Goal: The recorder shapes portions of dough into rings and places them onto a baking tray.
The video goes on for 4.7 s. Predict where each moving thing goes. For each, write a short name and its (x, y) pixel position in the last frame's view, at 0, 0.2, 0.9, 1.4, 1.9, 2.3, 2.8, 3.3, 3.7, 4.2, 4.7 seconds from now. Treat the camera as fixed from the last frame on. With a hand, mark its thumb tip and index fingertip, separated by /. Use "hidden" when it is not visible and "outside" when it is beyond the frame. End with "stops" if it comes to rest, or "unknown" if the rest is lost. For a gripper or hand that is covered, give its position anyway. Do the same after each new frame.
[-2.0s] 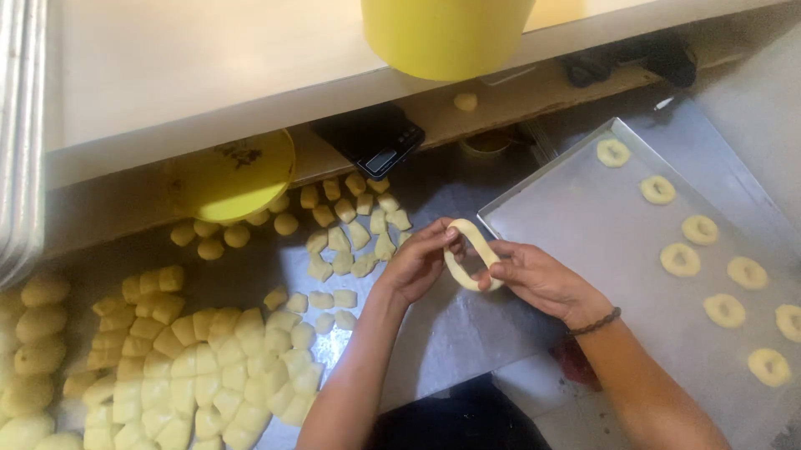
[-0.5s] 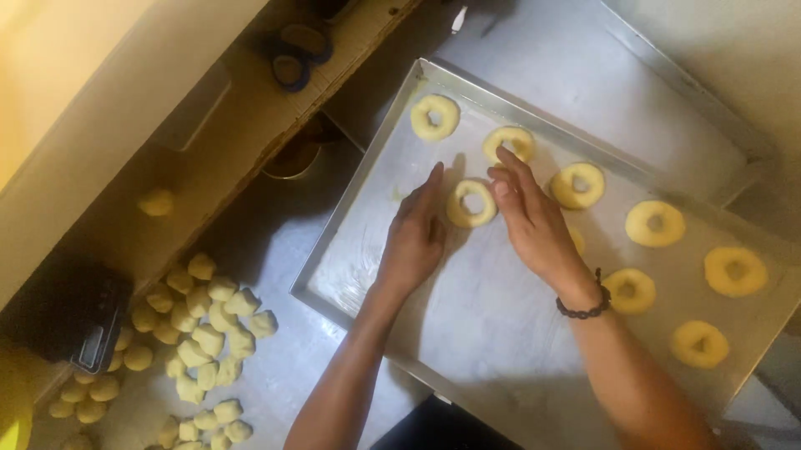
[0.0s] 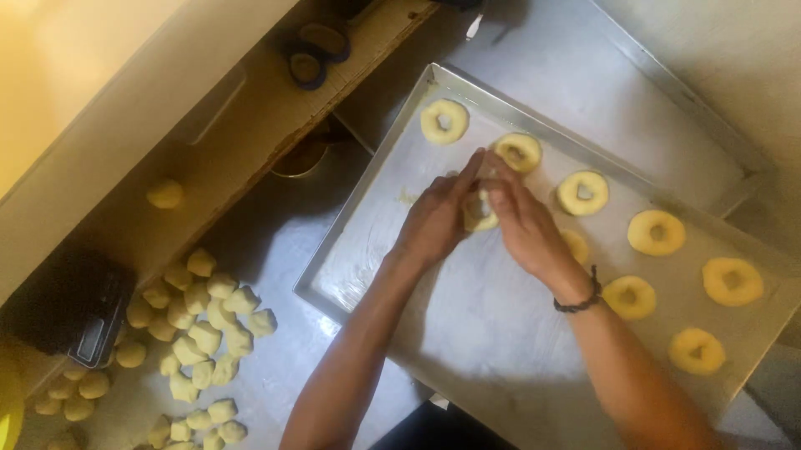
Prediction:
pale yellow dough portion: (130, 354) (130, 354) (130, 354) (130, 354) (130, 354) (130, 354) (137, 362) outside outside outside (209, 423)
left hand: (474, 221)/(476, 149) (460, 229)/(467, 156) (447, 224)/(485, 207) (421, 259)/(435, 219) (246, 440)/(223, 422) outside outside outside outside outside outside/(184, 434)
right hand: (501, 187)/(499, 156) (512, 190)/(505, 167) (476, 252)/(487, 193) (513, 236)/(537, 181) (340, 303)/(340, 295) (139, 425)/(122, 402) (125, 395)/(118, 373) outside outside outside outside/(185, 433)

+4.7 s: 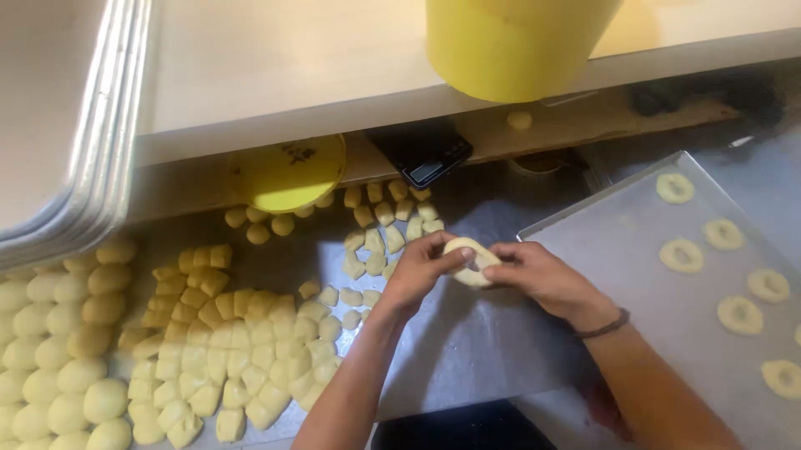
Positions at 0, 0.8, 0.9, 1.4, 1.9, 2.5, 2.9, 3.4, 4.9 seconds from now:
pale yellow dough portion: (472, 261) (486, 251) (491, 255) (514, 250) (558, 250) (539, 263) (538, 274) (604, 294) (639, 198)
left hand: (468, 261)/(466, 254) (478, 253)/(481, 249) (475, 255)/(481, 246) (507, 269)/(516, 244) (531, 270)/(548, 203) (534, 245)/(538, 246) (529, 270)/(538, 261) (611, 323)/(601, 241) (620, 192)/(629, 172)
right hand: (488, 274)/(482, 248) (510, 271)/(489, 248) (525, 267)/(494, 246) (532, 241)/(538, 186) (567, 258)/(553, 250) (556, 267)/(539, 268) (546, 284)/(532, 275) (618, 289)/(604, 292) (680, 191)/(666, 182)

